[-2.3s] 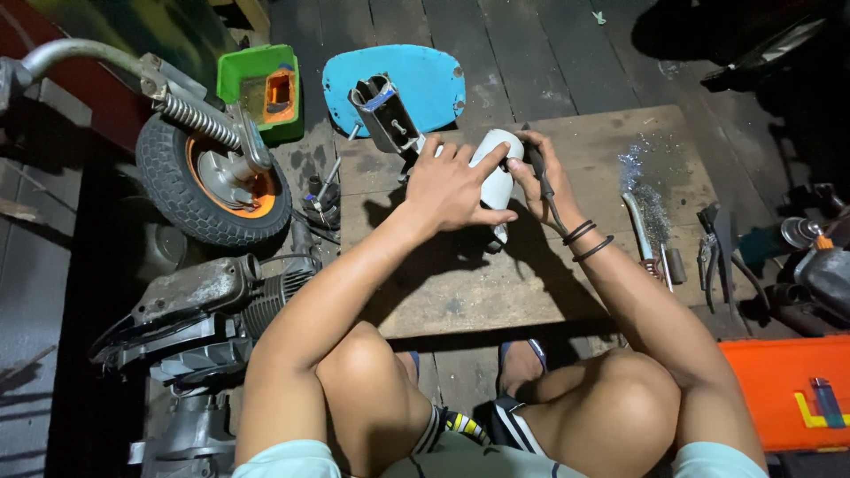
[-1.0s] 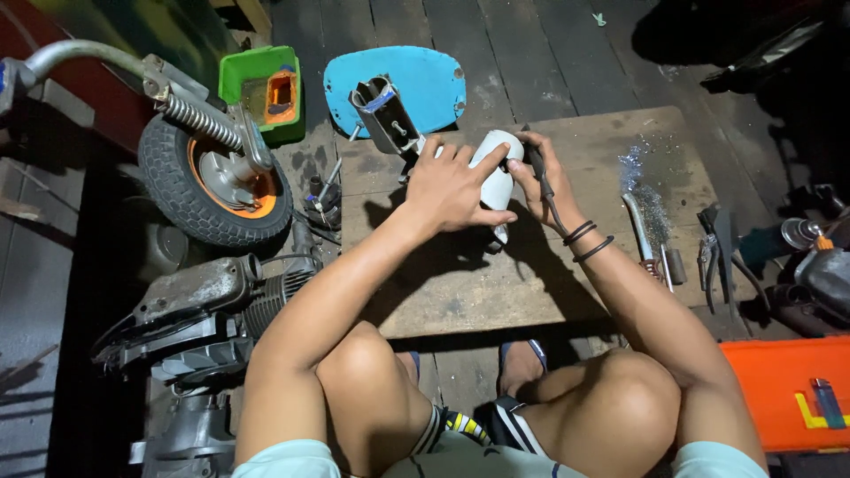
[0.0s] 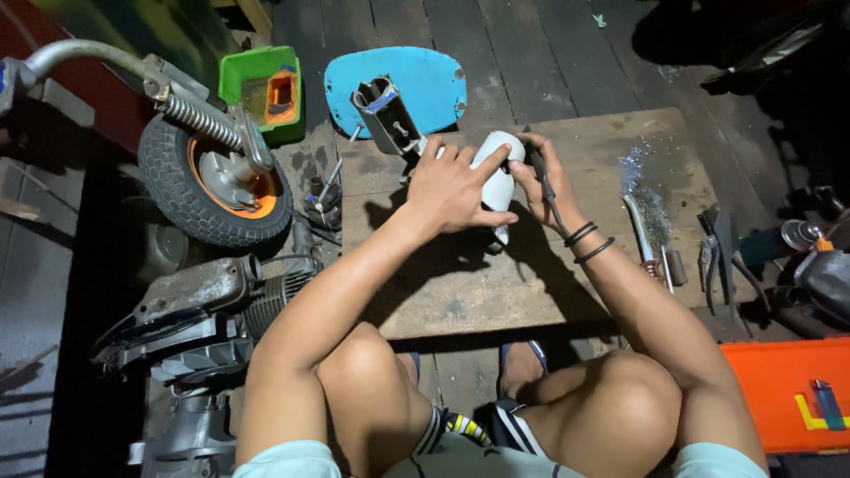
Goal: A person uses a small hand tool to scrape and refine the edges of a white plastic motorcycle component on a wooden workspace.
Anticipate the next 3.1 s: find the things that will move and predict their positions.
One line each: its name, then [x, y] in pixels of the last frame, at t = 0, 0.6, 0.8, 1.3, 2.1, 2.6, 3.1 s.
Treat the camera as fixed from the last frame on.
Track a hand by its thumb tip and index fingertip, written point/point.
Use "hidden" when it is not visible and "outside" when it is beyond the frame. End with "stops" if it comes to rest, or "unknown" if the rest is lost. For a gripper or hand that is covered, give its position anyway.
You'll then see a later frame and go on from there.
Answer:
white motorcycle handlebar housing: [497, 185] [495, 181] [490, 175] [497, 176] [496, 183] [475, 209] [451, 211]
dark slender scraping tool: [543, 178] [566, 176] [598, 177] [578, 170] [559, 169] [549, 185] [536, 180]
left hand: [514, 217]/[504, 145] [514, 217]/[501, 144] [513, 208]/[495, 139] [522, 205]/[500, 139] [505, 231]/[503, 136] [462, 248]/[502, 170] [444, 241]/[464, 168]
right hand: [512, 162]/[519, 135] [553, 140]/[541, 126] [592, 148]/[568, 143] [538, 177]/[535, 187] [539, 199]/[548, 189] [518, 214]/[528, 193] [502, 210]/[516, 206]

